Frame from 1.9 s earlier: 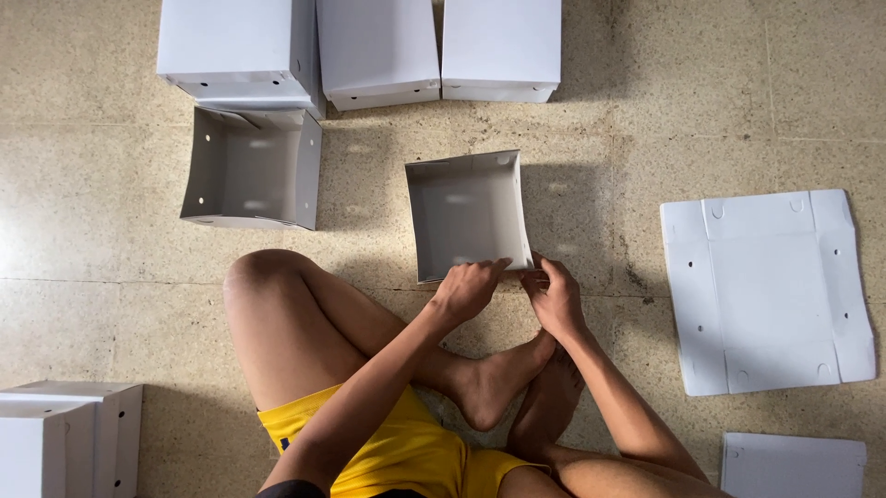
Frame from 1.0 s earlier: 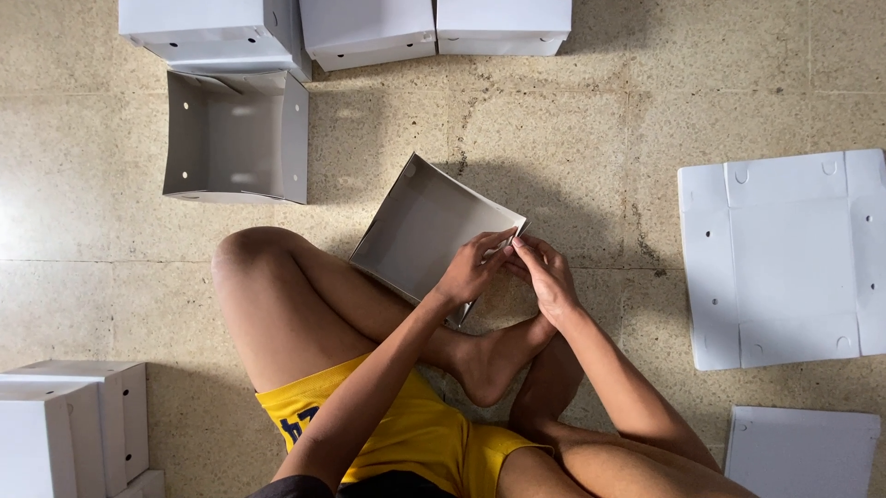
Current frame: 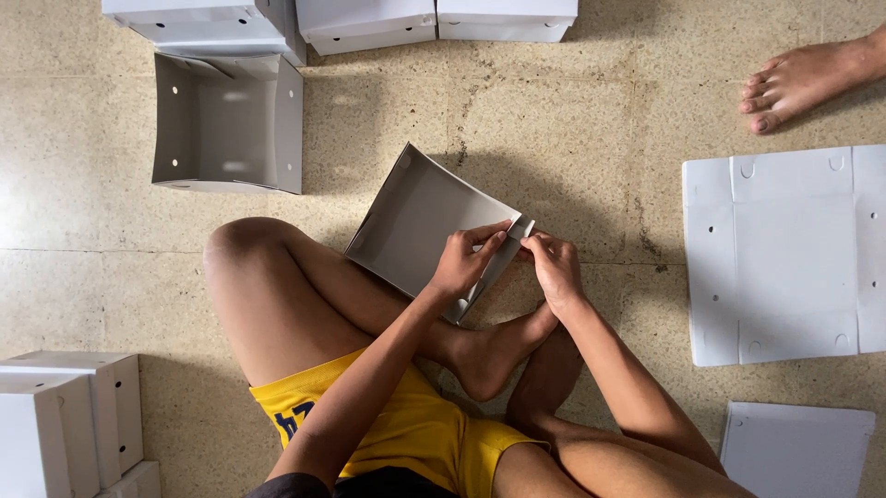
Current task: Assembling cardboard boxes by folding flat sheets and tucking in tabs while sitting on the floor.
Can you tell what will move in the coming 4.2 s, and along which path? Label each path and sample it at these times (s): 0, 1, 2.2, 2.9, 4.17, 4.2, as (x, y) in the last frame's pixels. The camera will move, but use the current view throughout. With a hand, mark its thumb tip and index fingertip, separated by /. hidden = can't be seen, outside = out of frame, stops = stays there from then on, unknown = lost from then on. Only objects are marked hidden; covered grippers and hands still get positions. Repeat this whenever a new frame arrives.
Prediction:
open white cardboard box with grey interior: (435, 231) (434, 232) (431, 232) (430, 233) (476, 168) (478, 169)
left hand: (497, 236)/(509, 225) (498, 229)/(507, 224) (506, 233)/(507, 223) (505, 235)/(510, 227) (421, 240)/(431, 225) (416, 239)/(424, 227)
right hand: (522, 237)/(521, 247) (522, 237)/(520, 234) (518, 238)/(518, 235) (515, 252)/(511, 235) (508, 257)/(511, 251) (508, 257)/(511, 252)

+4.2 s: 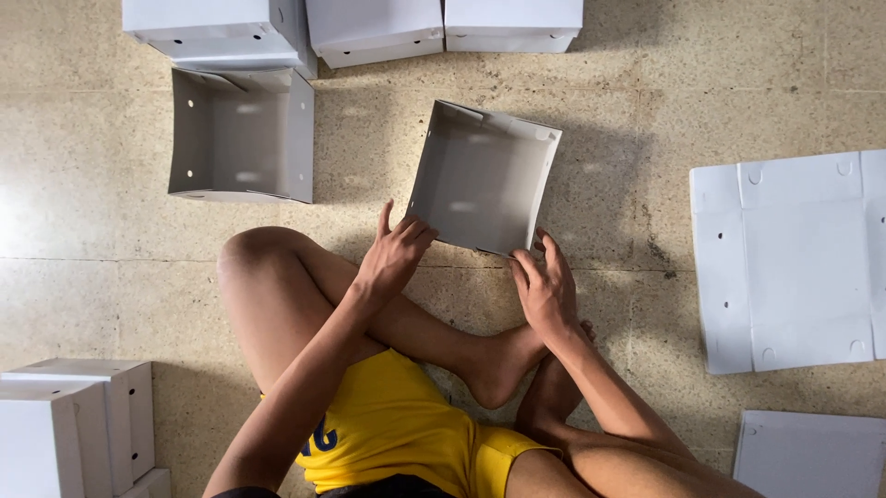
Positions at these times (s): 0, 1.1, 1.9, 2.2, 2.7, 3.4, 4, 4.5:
open white cardboard box with grey interior: (485, 178) (491, 184) (467, 168) (474, 178) (481, 179) (476, 160) (457, 161) (487, 187)
left hand: (424, 246)/(433, 234) (441, 243)/(429, 206) (414, 211)/(379, 200) (446, 227)/(408, 191) (434, 244)/(419, 205) (432, 216)/(394, 197) (406, 209)/(397, 185) (439, 260)/(427, 211)
right hand: (514, 264)/(517, 259) (509, 262)/(533, 233) (531, 270)/(507, 280) (512, 269)/(540, 222) (521, 252)/(535, 230) (525, 268)/(516, 241) (532, 263)/(569, 221) (513, 256)/(546, 226)

